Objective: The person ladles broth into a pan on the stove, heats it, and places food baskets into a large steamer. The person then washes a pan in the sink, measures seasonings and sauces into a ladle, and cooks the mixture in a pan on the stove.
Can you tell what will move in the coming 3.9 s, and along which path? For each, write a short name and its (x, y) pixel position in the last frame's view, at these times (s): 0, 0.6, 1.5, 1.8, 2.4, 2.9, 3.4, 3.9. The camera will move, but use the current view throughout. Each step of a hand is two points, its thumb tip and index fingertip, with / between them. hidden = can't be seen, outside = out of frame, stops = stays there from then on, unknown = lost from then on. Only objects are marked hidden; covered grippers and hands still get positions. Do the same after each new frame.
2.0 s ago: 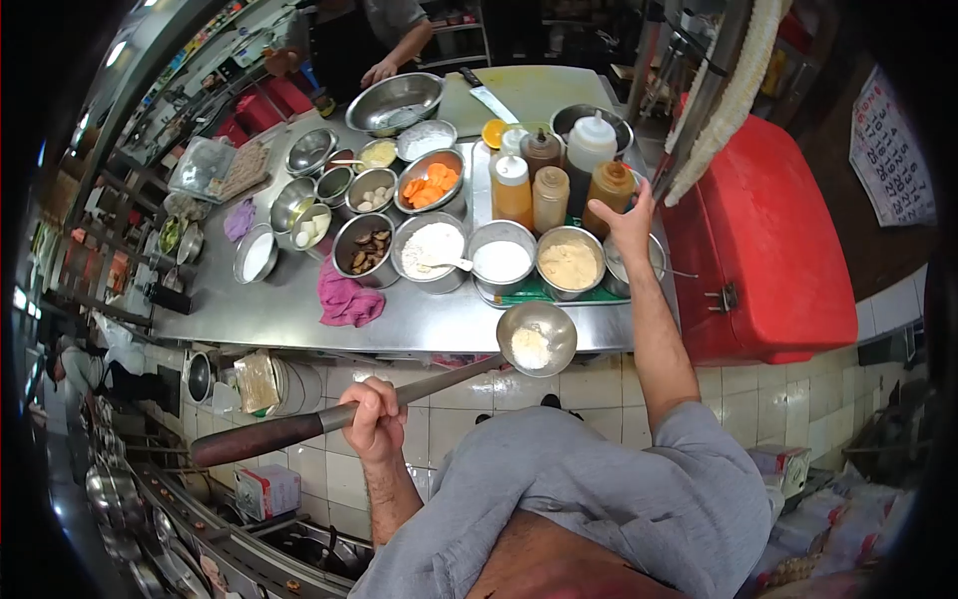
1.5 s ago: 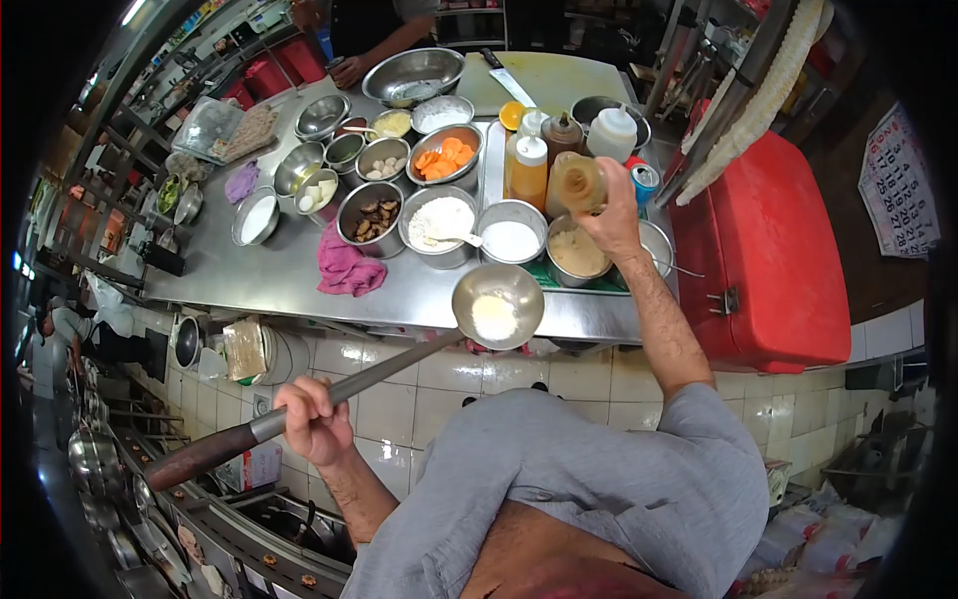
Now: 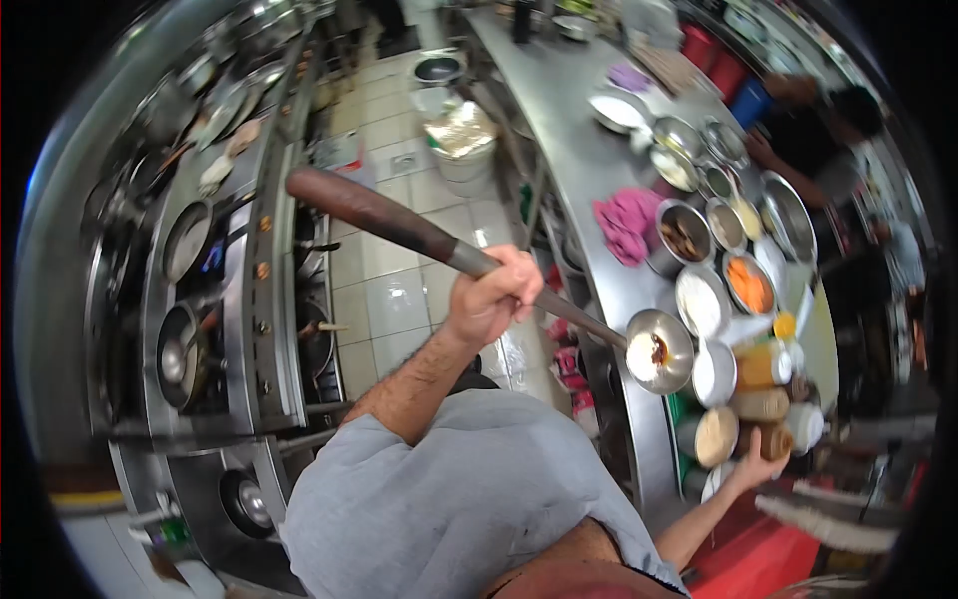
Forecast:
long steel ladle with dark wooden handle: (542, 298) (320, 176) (223, 196) (212, 203) (211, 205) (208, 207) (215, 205) (216, 213)
left hand: (517, 266)/(511, 286) (310, 160)/(312, 165) (306, 253)/(290, 253) (343, 306)/(343, 313) (241, 203)/(248, 206) (234, 205)/(238, 206) (233, 226)/(241, 228) (297, 309)/(313, 317)
right hand: (763, 430)/(788, 439) (530, 178)/(533, 175) (257, 176)/(245, 176) (221, 169)/(222, 172) (232, 182)/(226, 185) (214, 171)/(212, 182) (238, 191)/(228, 189) (238, 186)/(231, 191)

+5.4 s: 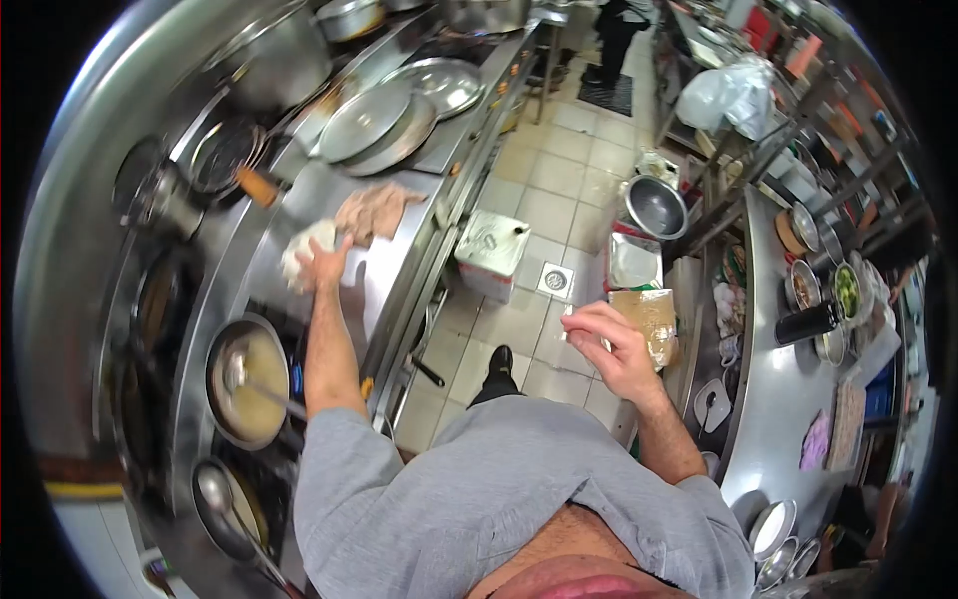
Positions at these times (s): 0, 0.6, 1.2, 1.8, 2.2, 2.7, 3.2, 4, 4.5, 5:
crumpled white cloth: (307, 253) (298, 213) (299, 224) stops
left hand: (352, 242)/(310, 239) (301, 207)/(290, 220) unknown
right hand: (575, 337)/(566, 318) (625, 152)/(627, 133) (924, 339)/(918, 301) unknown

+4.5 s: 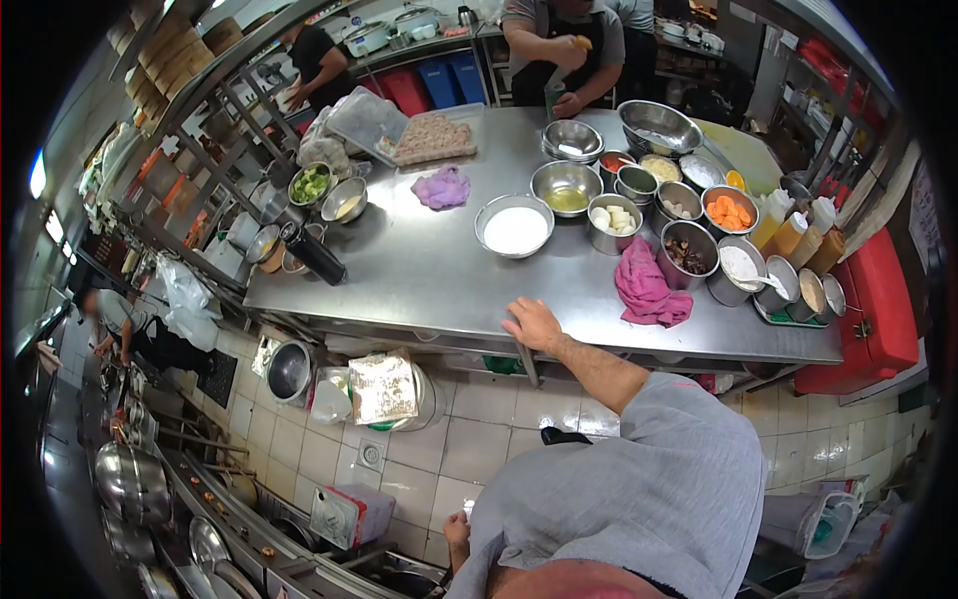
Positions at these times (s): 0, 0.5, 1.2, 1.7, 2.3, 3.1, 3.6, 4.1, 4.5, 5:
left hand: (463, 510)/(462, 513) (467, 513)/(465, 515) (466, 514)/(464, 518) (467, 518)/(463, 520) (468, 518)/(463, 520) (469, 519)/(464, 521) (469, 520)/(467, 521) (468, 526)/(467, 527) (471, 532)/(469, 534) (479, 529)/(477, 530)

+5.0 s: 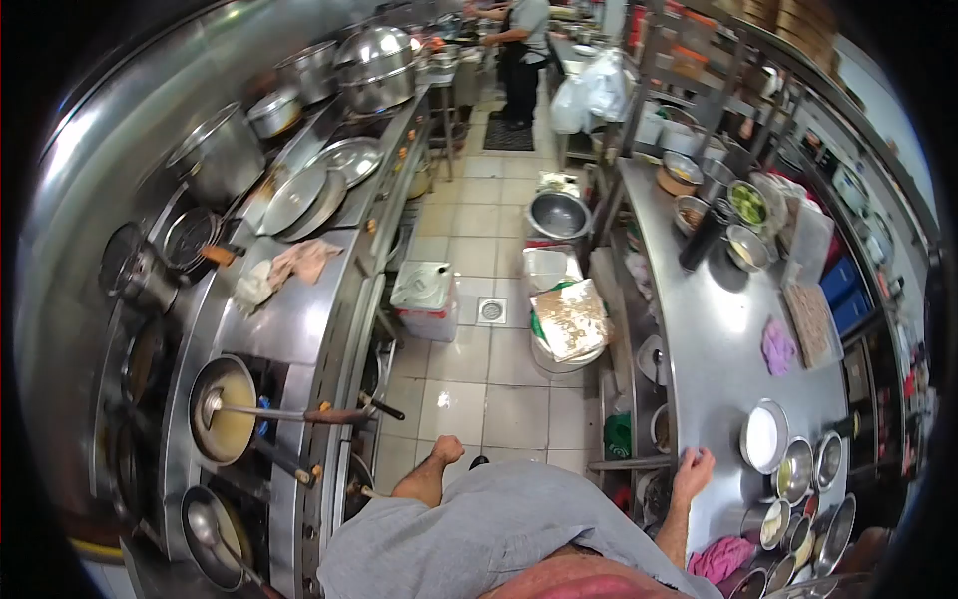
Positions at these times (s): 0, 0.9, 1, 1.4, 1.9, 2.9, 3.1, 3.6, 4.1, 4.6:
left hand: (462, 452)/(459, 448) (495, 452)/(490, 447) (491, 452)/(486, 448) (479, 416)/(474, 412) (433, 333)/(433, 335) (437, 360)/(435, 360) (431, 364)/(429, 365) (416, 393)/(415, 397) (415, 401)/(415, 406) (384, 396)/(384, 398)

